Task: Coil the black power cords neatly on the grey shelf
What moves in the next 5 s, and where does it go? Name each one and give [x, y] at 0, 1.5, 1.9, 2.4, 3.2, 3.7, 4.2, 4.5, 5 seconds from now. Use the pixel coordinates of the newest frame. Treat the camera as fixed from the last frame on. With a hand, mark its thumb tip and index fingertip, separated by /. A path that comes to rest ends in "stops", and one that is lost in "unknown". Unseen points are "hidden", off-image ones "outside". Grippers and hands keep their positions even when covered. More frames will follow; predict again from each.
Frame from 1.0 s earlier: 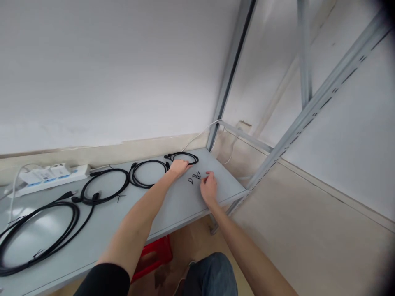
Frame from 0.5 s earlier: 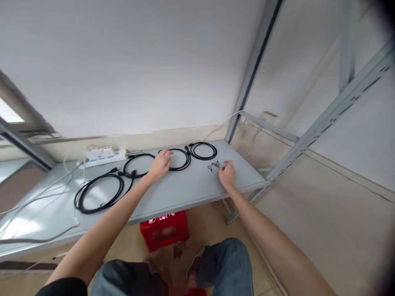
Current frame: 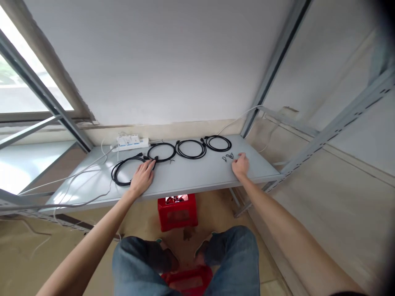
left hand: [151, 172]/[155, 161] [168, 166]/[168, 157] [167, 164]/[170, 161] [166, 166]/[170, 163] [167, 164]/[171, 161] stops
right hand: [236, 161]/[238, 155] [226, 164]/[222, 156] [180, 165]/[177, 159] [171, 160]/[174, 164] [174, 162]/[172, 164] stops

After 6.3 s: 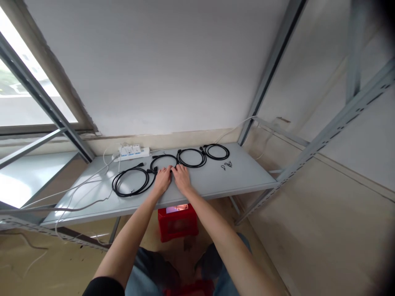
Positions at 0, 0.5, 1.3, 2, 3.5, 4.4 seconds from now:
right hand: [176, 173]/[171, 169] [177, 173]/[174, 170] [177, 175]/[173, 171] [177, 173]/[176, 172] [174, 174]/[174, 177] [174, 169]/[174, 177]

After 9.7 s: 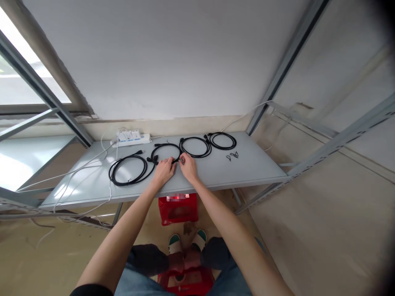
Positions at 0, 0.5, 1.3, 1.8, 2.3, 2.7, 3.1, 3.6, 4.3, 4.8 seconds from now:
medium coiled black power cord: [166, 153] [166, 153] [166, 154] [165, 154] [166, 155] [165, 155] [167, 155] [177, 151] [173, 147] [173, 147]
black twist tie: [178, 160] [180, 160] [232, 151] [232, 154] stops
left hand: [174, 164]/[174, 162] [175, 162]/[174, 163] [174, 161]/[173, 161] [176, 164]/[172, 166] [176, 165]/[172, 167] [176, 165]/[172, 167] [176, 165]/[172, 167] [181, 161]/[178, 163] [165, 162]/[166, 151] [147, 173]/[145, 171]
right hand: [181, 161]/[180, 161] [182, 160]/[182, 162] [229, 149]/[233, 149] [232, 153]/[234, 156] [233, 156]/[234, 152] [237, 156]/[239, 149] [237, 156]/[238, 150] [236, 157]/[237, 152] [236, 156]/[236, 154] [236, 157]/[235, 154]

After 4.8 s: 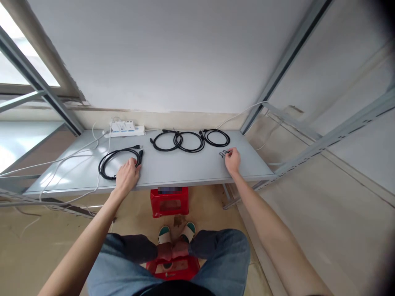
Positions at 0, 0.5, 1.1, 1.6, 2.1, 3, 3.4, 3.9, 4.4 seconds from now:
medium coiled black power cord: [167, 141] [167, 141] [167, 141] [167, 141] [167, 141] [167, 141] [167, 141] [169, 139] [185, 142]
large coiled black power cord: [119, 164] [127, 162] [144, 155] [158, 164] [143, 163] [143, 164] [139, 157] stops
left hand: [140, 165]/[138, 163] [141, 165]/[141, 161] [152, 162]/[153, 160] [162, 175]/[168, 175] [138, 161]/[140, 155] [132, 156]/[134, 152] [125, 158]/[124, 149] [127, 157]/[132, 153] [126, 154]/[131, 154]
right hand: [228, 154]/[228, 152] [229, 153]/[227, 154] [232, 155]/[226, 152] [233, 156]/[232, 149] [234, 156]/[232, 148] [228, 155]/[225, 146] [196, 144]/[192, 135] [182, 134]/[181, 136] [203, 142]/[202, 139]

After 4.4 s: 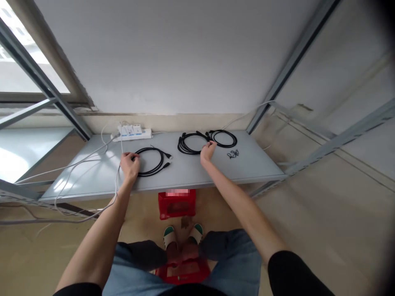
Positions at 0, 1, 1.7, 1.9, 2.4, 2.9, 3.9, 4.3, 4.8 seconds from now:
medium coiled black power cord: [193, 144] [180, 147] [178, 148] stops
left hand: [136, 158]/[140, 157] [189, 161]/[189, 150] [187, 160]/[187, 160] [187, 161]/[187, 160] stops
right hand: [211, 144]/[210, 141] [192, 149]/[191, 147] [194, 151]/[194, 155] [193, 150]/[193, 154] [192, 150]/[192, 152] [192, 150]/[192, 153] [192, 151]/[191, 150] [190, 152]/[188, 154] [189, 151]/[189, 154]

